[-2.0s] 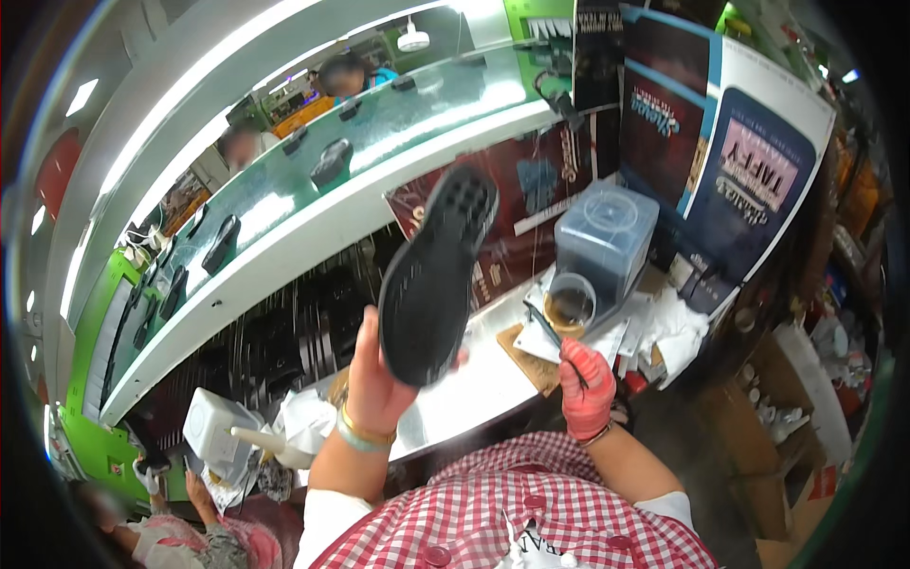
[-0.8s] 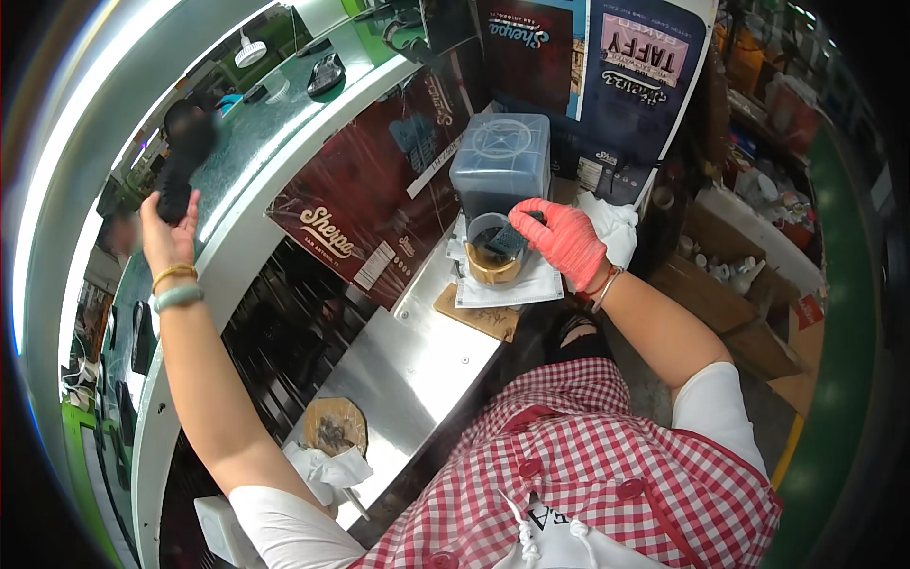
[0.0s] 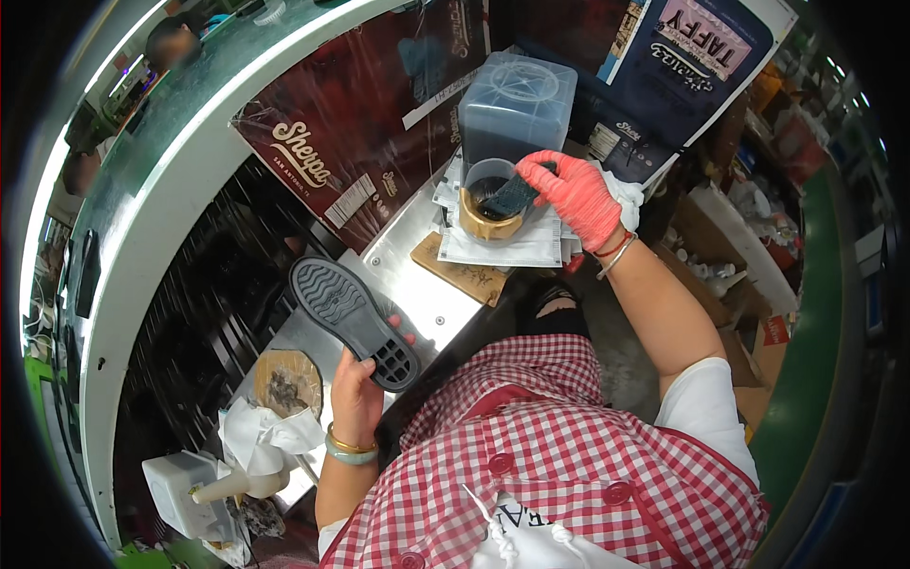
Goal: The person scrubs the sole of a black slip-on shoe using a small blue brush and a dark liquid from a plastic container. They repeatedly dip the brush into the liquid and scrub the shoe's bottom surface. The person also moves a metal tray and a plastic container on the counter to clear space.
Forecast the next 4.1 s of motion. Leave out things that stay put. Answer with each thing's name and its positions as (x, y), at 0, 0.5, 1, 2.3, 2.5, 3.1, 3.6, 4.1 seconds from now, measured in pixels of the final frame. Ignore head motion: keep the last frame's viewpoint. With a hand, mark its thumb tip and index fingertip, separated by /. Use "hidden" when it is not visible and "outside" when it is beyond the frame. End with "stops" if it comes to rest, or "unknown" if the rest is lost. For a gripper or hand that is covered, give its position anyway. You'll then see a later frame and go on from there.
small blue brush: (515, 193) (516, 195) (420, 289) (412, 358) (403, 365) (400, 373) (455, 299) (509, 194)
black shoe sole: (353, 321) (380, 307) (377, 306) (391, 327) (398, 358) (414, 380) (380, 351) (377, 343)
left hand: (371, 362)/(377, 317) (353, 337)/(391, 319) (333, 340)/(383, 304) (340, 330)/(412, 302) (346, 326)/(425, 314) (352, 327)/(435, 350) (332, 343)/(378, 333) (347, 382)/(379, 361)
right hand: (526, 163)/(521, 165) (537, 162)/(529, 169) (444, 248)/(433, 253) (414, 328)/(408, 327) (394, 334)/(397, 342) (381, 353)/(390, 351) (481, 255)/(471, 263) (522, 170)/(518, 169)

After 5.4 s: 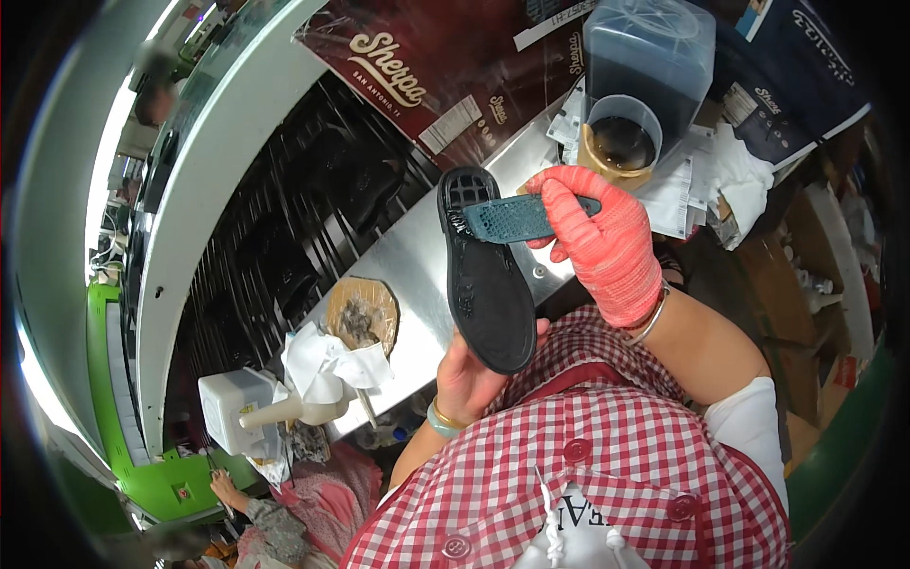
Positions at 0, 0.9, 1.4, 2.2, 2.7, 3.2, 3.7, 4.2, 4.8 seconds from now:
small blue brush: (518, 218) (499, 331) (439, 347) (448, 308) (482, 283) (469, 304) (590, 174) (617, 178) (622, 168)
black shoe sole: (483, 270) (488, 278) (463, 330) (454, 315) (465, 315) (458, 314) (394, 277) hidden hidden
black shoe sole: hidden hidden hidden hidden hidden hidden (161, 150) (161, 150) (145, 126)
left hand: (456, 336)/(499, 291) (430, 318)/(487, 291) (414, 316)/(461, 308) (404, 291)/(439, 309) (411, 290)/(450, 313) (400, 307)/(443, 307) (354, 355)/(397, 279) (299, 28)/(327, 9) (143, 138)/(147, 131)
right hand: (550, 188)/(533, 192) (515, 301)/(506, 303) (432, 322)/(438, 329) (437, 288)/(444, 290) (500, 266)/(495, 262) (530, 327)/(513, 293) (655, 180)/(640, 159) (683, 183)/(675, 170) (681, 165)/(664, 157)

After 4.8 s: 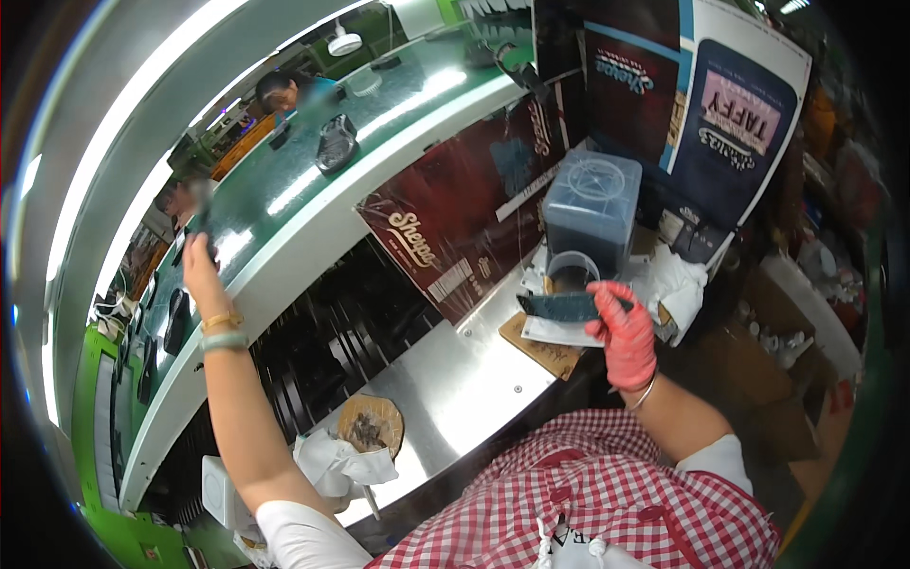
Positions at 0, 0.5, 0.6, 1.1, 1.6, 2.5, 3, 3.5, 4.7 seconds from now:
small blue brush: (563, 306) (580, 282) (581, 279) (575, 296) (500, 369) (500, 413) (482, 425) (483, 428) (580, 282)
black shoe sole: (200, 228) (461, 371) (475, 377) (477, 376) (472, 370) (488, 377) (497, 432) (505, 436) (461, 397)
left hand: (200, 239)/(199, 232) (464, 410)/(462, 376) (469, 408)/(480, 378) (436, 394)/(470, 371) (421, 398)/(467, 368) (428, 388)/(486, 368) (447, 389)/(511, 393) (441, 390)/(508, 415) (426, 425)/(456, 410)
right hand: (603, 295)/(594, 291) (587, 265)/(588, 264) (592, 259)/(591, 259) (601, 265)/(592, 273) (520, 343)/(510, 348) (513, 391)/(503, 393) (475, 401)/(476, 407) (478, 402)/(482, 408) (588, 261)/(586, 262)

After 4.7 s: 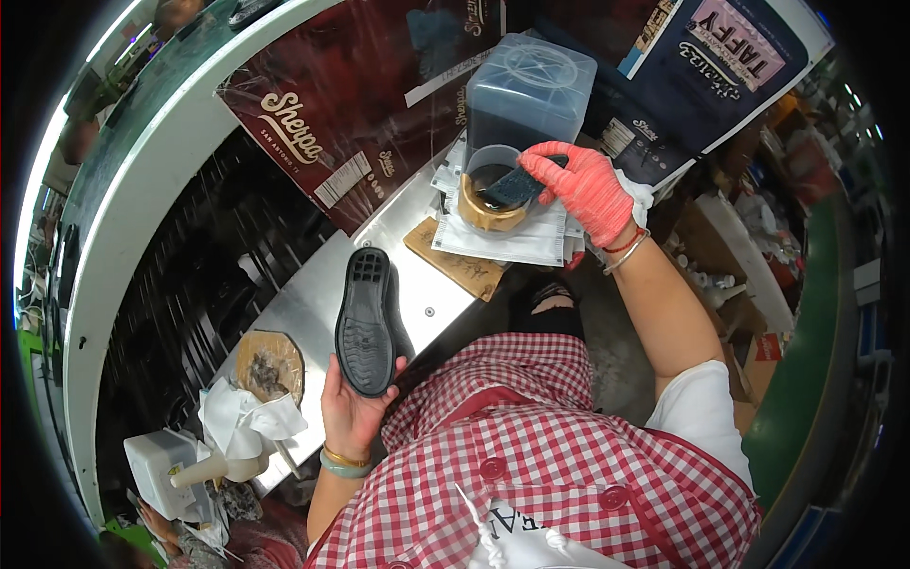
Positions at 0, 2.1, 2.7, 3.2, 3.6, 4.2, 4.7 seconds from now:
small blue brush: (516, 184) (414, 324) (366, 375) (328, 356) (336, 348) (373, 332) (414, 322)
black shoe sole: (367, 320) (384, 291) (381, 355) (357, 355) stops
left hand: (329, 358)/(362, 338) (338, 340)/(387, 310) (329, 345)/(383, 340) (311, 328)/(348, 350) (311, 319)/(344, 344) (309, 312)/(336, 342) (310, 314)/(340, 350)
right hand: (530, 158)/(525, 160) (439, 291)/(424, 296) (364, 340)/(366, 349) (319, 332)/(323, 337) (329, 325)/(334, 329) (371, 307)/(376, 315) (425, 309)/(419, 306)

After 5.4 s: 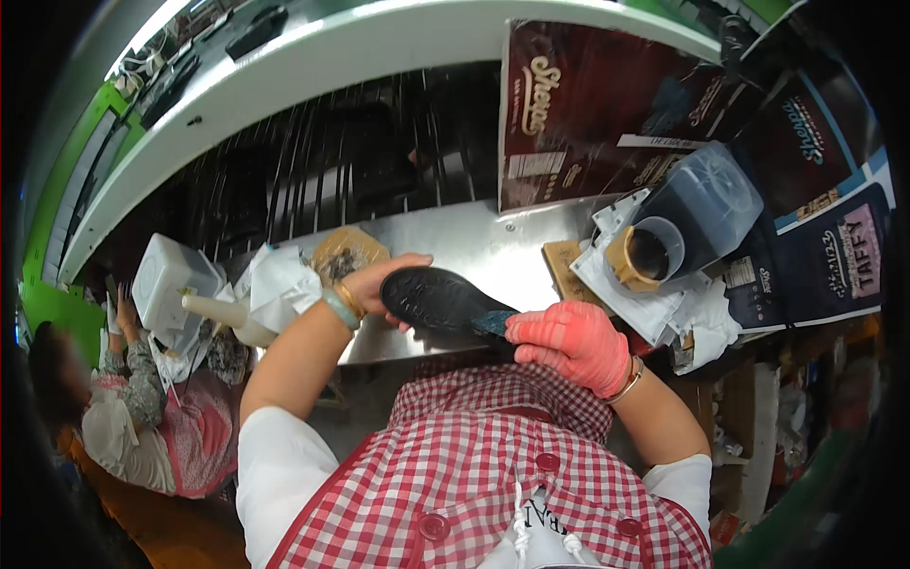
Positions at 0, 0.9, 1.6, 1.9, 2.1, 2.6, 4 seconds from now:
left hand: (421, 253)/(437, 299) (621, 282)/(631, 259) (591, 383)/(602, 367) (592, 383)/(599, 370) stops
right hand: (524, 356)/(517, 330) (491, 287)/(492, 256) unknown

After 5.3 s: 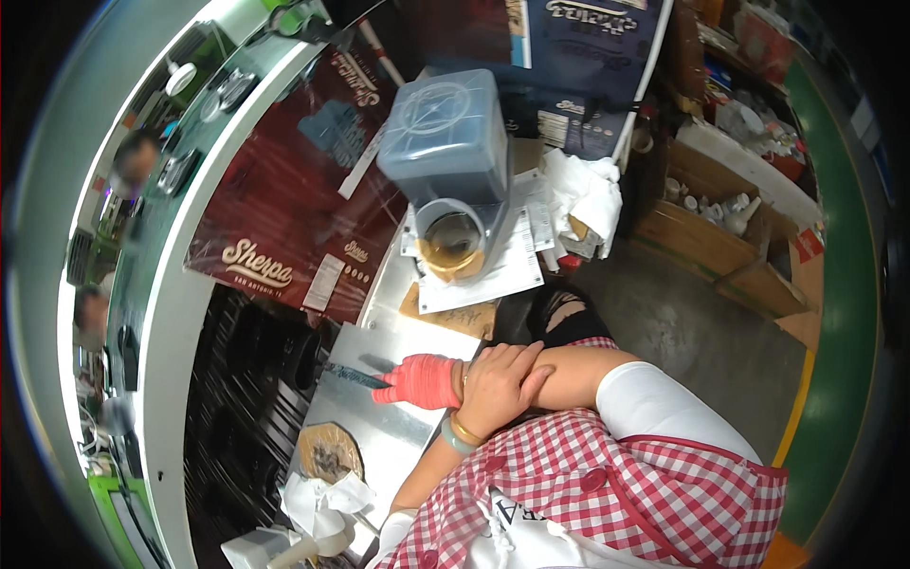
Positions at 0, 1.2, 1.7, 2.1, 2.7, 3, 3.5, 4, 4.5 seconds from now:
small blue brush: hidden (361, 376) (355, 375) (352, 379) (364, 365) (365, 357) (412, 230) (462, 229) (462, 228)
black shoe sole: (128, 356) (128, 356) (128, 356) (128, 356) (128, 356) (123, 339) (139, 463) (394, 388) (383, 393)
left hand: (548, 370)/(540, 346) (547, 367)/(539, 346) (542, 365)/(536, 349) (540, 372)/(536, 350) (141, 355)/(116, 348) (144, 331)/(128, 343) (216, 489)/(165, 452) (398, 442)/(364, 398) (378, 424)/(389, 386)

